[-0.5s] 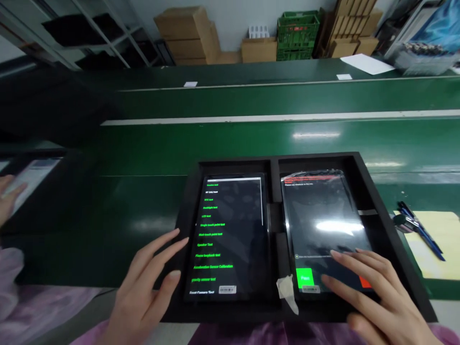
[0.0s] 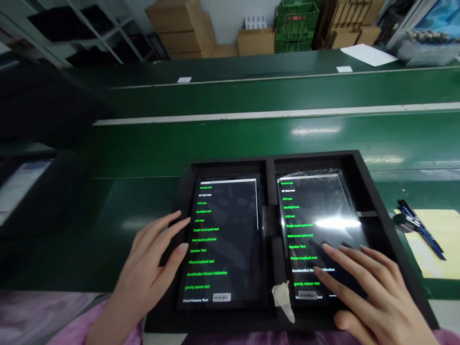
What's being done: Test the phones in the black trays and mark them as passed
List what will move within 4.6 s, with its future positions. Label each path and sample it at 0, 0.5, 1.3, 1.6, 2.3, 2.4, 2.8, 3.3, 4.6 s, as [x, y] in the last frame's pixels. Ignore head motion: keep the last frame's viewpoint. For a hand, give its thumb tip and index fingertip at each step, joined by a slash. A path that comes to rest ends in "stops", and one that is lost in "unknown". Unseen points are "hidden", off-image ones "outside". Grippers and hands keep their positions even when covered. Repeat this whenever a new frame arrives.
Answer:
black foam tray holding two tablets: [272, 238] [272, 238] [272, 238] [272, 238] [272, 238] [272, 238] [272, 238] [272, 238] [264, 160]
left hand: [176, 245]/[186, 223] [200, 203]/[203, 187] [203, 198]/[212, 199] [206, 197]/[209, 188] [205, 196]/[209, 188] [198, 195]/[204, 187] [217, 216]/[217, 192] [242, 215]/[241, 196] [176, 192]/[167, 176]
right hand: [342, 311]/[317, 271] [320, 226]/[300, 220] [294, 200]/[289, 196] [296, 199]/[292, 186] [296, 196]/[293, 184] [308, 190]/[302, 179] [370, 203]/[343, 194] [364, 202]/[339, 193] unknown

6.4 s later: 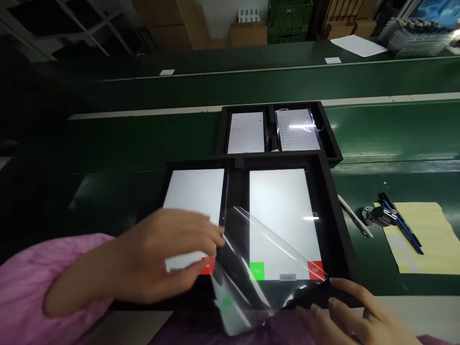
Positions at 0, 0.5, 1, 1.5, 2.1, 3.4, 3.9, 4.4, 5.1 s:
clear protective screen film: [266, 264] [283, 216] [275, 163] [278, 163] [280, 160] [291, 220] stops
clear protective screen film: [194, 203] [194, 203] [194, 203] [194, 203] [179, 229] [113, 227] [127, 211] [193, 224] [193, 156]
left hand: [206, 250]/[213, 258] [253, 183]/[265, 173] [219, 169]/[217, 169] [218, 166]/[217, 171] [160, 273]/[173, 276] [43, 212]/[49, 221] [72, 205]/[80, 208] [161, 185]/[181, 171] [111, 269]/[143, 232]
right hand: [333, 319]/[299, 311] [290, 204]/[289, 215] [304, 143]/[305, 145] [298, 142]/[303, 145] [304, 144]/[307, 148] unknown

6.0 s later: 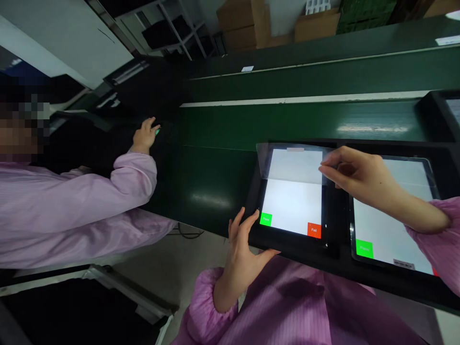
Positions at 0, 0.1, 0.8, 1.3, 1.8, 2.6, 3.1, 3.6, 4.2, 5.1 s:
clear protective screen film: [291, 165] [287, 177] [298, 188] stops
left hand: [277, 242]/[257, 215] [279, 247]/[254, 213] [274, 229]/[273, 201] [267, 220]/[265, 187] [300, 140]/[285, 148] [294, 147]/[288, 150] [294, 148]/[287, 155] [290, 142]/[282, 153] [260, 216]/[264, 203] [283, 160]/[283, 151]
right hand: [316, 169]/[321, 172] [313, 186]/[305, 182] [429, 265]/[395, 239] [441, 252]/[436, 215] [361, 157]/[358, 154] unknown

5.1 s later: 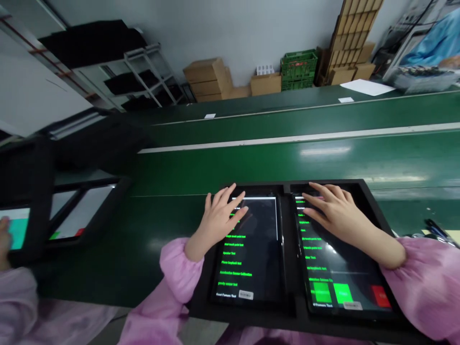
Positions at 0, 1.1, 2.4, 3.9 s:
black foam tray holding two tablets: [292, 249] [292, 249] [292, 249] [283, 184]
left hand: [242, 207]/[243, 196] [238, 210]/[242, 205] [267, 228]/[265, 211] [213, 202]/[207, 193]
right hand: [306, 210]/[303, 202] [310, 210]/[303, 206] [368, 221]/[348, 214] [367, 213]/[366, 204]

